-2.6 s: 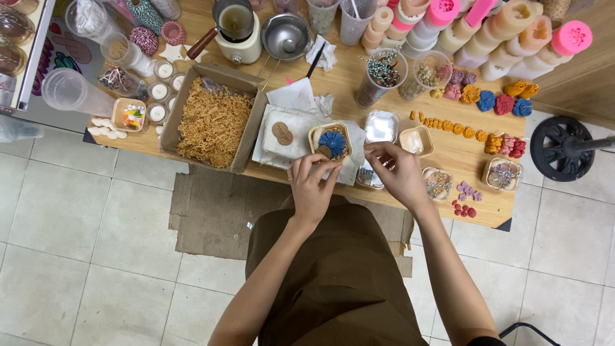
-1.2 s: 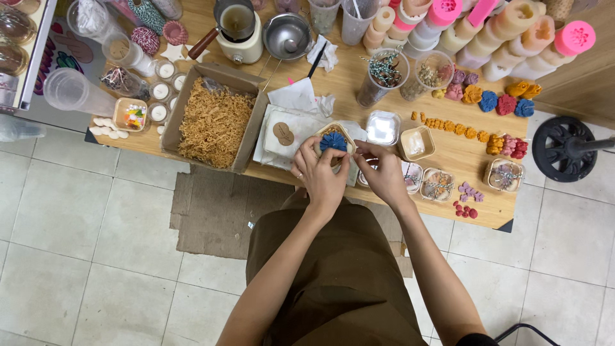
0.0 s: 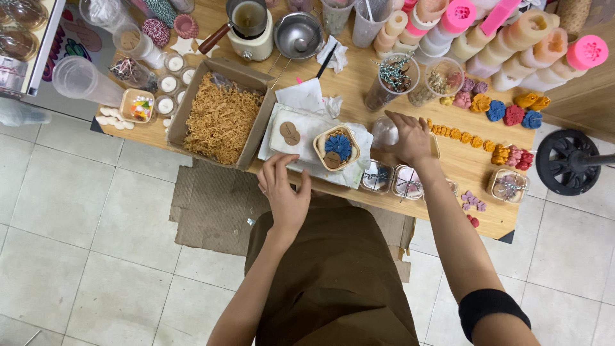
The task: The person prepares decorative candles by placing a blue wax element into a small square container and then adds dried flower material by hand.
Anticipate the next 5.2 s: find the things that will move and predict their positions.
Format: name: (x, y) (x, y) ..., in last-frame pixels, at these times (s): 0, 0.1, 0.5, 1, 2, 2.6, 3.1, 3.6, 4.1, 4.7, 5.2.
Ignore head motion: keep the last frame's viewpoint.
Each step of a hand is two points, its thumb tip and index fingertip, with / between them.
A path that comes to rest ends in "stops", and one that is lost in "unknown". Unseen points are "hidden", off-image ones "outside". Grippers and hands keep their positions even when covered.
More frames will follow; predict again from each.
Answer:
clear square plastic lid: (385, 133) (387, 132) (424, 140) (337, 146) (331, 141) (332, 140) (330, 139) (338, 139) (338, 139) (335, 146) (335, 148)
left hand: (306, 173)/(296, 158) (305, 172)/(294, 157) (327, 163)/(311, 150) (314, 148)/(313, 137) (314, 140)/(315, 134) (317, 155)/(316, 151) (316, 158)/(304, 148) (343, 160)/(339, 118) (342, 160)/(334, 119) (338, 168)/(333, 124) (341, 168)/(323, 119)
right hand: (377, 151)/(389, 111) (381, 150)/(390, 109) (428, 154)/(438, 138) (347, 173)/(356, 128) (340, 166)/(332, 117) (340, 167)/(332, 117) (339, 166)/(345, 107) (356, 155)/(352, 150) (357, 154)/(350, 152) (354, 126)/(352, 135) (388, 88)/(404, 79)

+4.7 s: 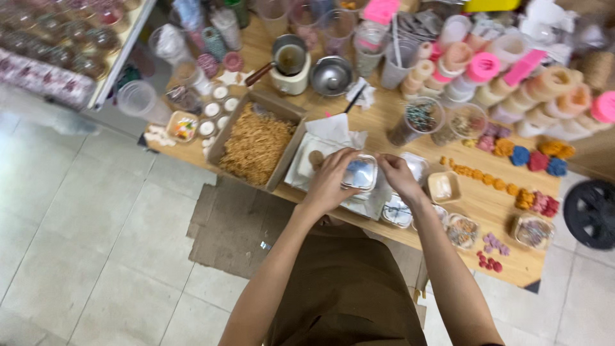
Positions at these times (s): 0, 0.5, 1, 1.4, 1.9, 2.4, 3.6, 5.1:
green and white striped twine: hidden hidden (432, 107) (445, 107) (449, 124) (446, 143) (395, 213) (414, 215)
left hand: (360, 193)/(358, 151) (363, 193)/(350, 146) (367, 182)/(367, 148) (417, 111)/(426, 116) (389, 86)/(394, 74) (358, 103)/(346, 87) (338, 202)/(340, 199) (394, 196)/(404, 185)
right hand: (377, 157)/(374, 165) (411, 124)/(427, 116) (451, 102)/(449, 100) (472, 98)/(466, 98) (511, 161)/(505, 160) (558, 177)/(552, 176) (537, 164)/(502, 154) (496, 206)/(445, 194)

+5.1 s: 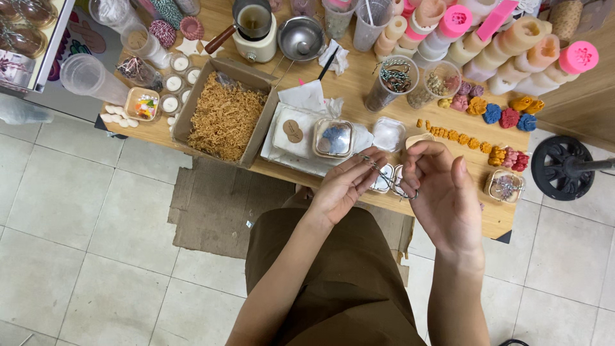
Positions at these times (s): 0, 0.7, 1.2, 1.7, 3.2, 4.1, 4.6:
small square container with blue wax flower: (333, 138) (333, 138) (333, 138) (333, 138) (333, 138) (331, 141) (337, 157)
clear square plastic lid: (333, 137) (333, 137) (333, 137) (333, 137) (333, 137) (331, 140) (337, 156)
green and white striped twine: (386, 179) (367, 179) (319, 199) (323, 181) (331, 137) (332, 140) (337, 154)
left hand: (367, 163)/(376, 151) (364, 187)/(365, 169) (263, 185)/(262, 172) (252, 193)/(257, 190) (303, 124)/(293, 107) (341, 138)/(342, 105) (345, 149)/(347, 131)
right hand: (465, 160)/(414, 153) (371, 209)/(384, 175) (371, 218)/(372, 210) (392, 176)/(384, 180) (364, 139)/(370, 144) (331, 165)/(337, 109) (348, 185)/(340, 118)

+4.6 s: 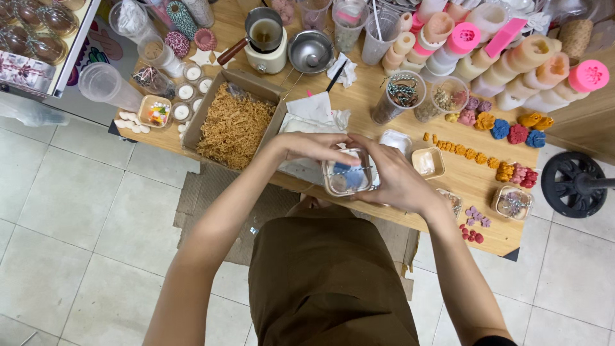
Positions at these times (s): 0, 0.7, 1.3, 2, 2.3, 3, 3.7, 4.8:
small square container with blue wax flower: (347, 172) (342, 194) (347, 183) (313, 148) (314, 147) (316, 149) (317, 181) (334, 194)
clear square plastic lid: (347, 171) (342, 193) (347, 182) (313, 147) (314, 146) (316, 148) (317, 180) (334, 193)
green and white striped twine: (347, 168) (346, 191) (350, 183) (317, 152) (323, 164) (323, 172) (318, 183) (336, 193)
left hand: (355, 164)/(357, 145) (342, 195)/(338, 179) (348, 183)/(335, 167) (313, 145)/(297, 144) (315, 145)/(298, 142) (314, 145)/(302, 141) (314, 177)/(307, 165) (318, 178)/(315, 166)
right hand: (357, 199)/(351, 134) (370, 198)/(358, 170) (347, 198)/(346, 181) (346, 197)/(351, 194) (332, 217)/(339, 214) (327, 234)/(329, 232) (338, 198)/(330, 194) (342, 192)/(342, 185)

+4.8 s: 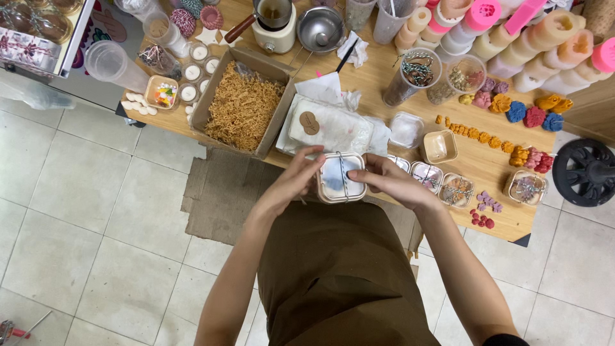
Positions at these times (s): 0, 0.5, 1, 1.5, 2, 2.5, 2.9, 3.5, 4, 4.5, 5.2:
small square container with blue wax flower: (341, 178) (346, 142) (347, 135) (347, 137) stops
clear square plastic lid: (341, 177) (346, 141) (347, 134) (347, 136) stops
green and white striped twine: (343, 177) (346, 141) (348, 136) (350, 135) (349, 138) (349, 137) (349, 133) (350, 130) (356, 126) (354, 124) (362, 125)
left hand: (325, 161)/(322, 150) (333, 138)/(322, 113) (333, 125)/(320, 109) (341, 163)/(335, 105) (334, 166)/(337, 110) (309, 130)/(312, 131) (323, 122)/(311, 127) (340, 111)/(342, 116) (356, 118)/(358, 111) (352, 111)/(352, 104) (367, 121)/(365, 112)
right hand: (350, 175)/(349, 169) (352, 143)/(361, 141) (380, 119)/(382, 125) (383, 130)/(381, 120) (368, 130)/(373, 107) (356, 163)/(355, 118) (354, 161)/(358, 113) (380, 119)/(369, 101) (380, 83)/(360, 84) (344, 164)/(361, 104) (349, 163)/(361, 123)

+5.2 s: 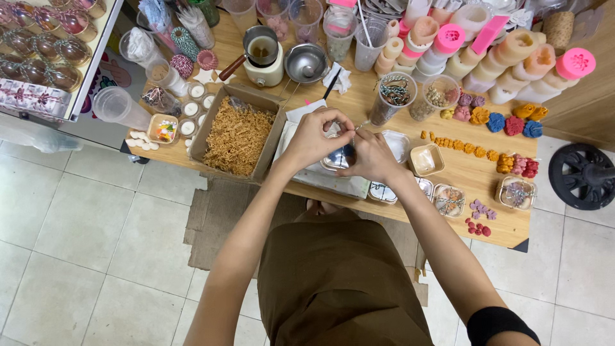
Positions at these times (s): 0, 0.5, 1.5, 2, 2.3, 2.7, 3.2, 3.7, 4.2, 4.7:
green and white striped twine: (346, 140) (348, 130) (350, 131) (346, 139) (353, 136) (343, 141) (346, 138) (347, 138) (348, 137) (354, 126)
left hand: (350, 136)/(348, 128) (355, 127)/(355, 120) (358, 128)/(356, 121) (349, 127)/(347, 121) (356, 134)/(354, 128) (354, 127)/(352, 122) (349, 120)/(351, 113) (355, 127)/(358, 120) (356, 121)/(361, 115) (358, 118)/(353, 113)
right hand: (340, 177)/(349, 140) (336, 178)/(346, 128) (357, 138)/(368, 106) (337, 176)/(342, 134) (337, 177)/(342, 137) (343, 179)/(352, 132) (347, 174)/(356, 131) (362, 113)/(354, 111) (365, 109)/(358, 113) (370, 108)/(367, 118)

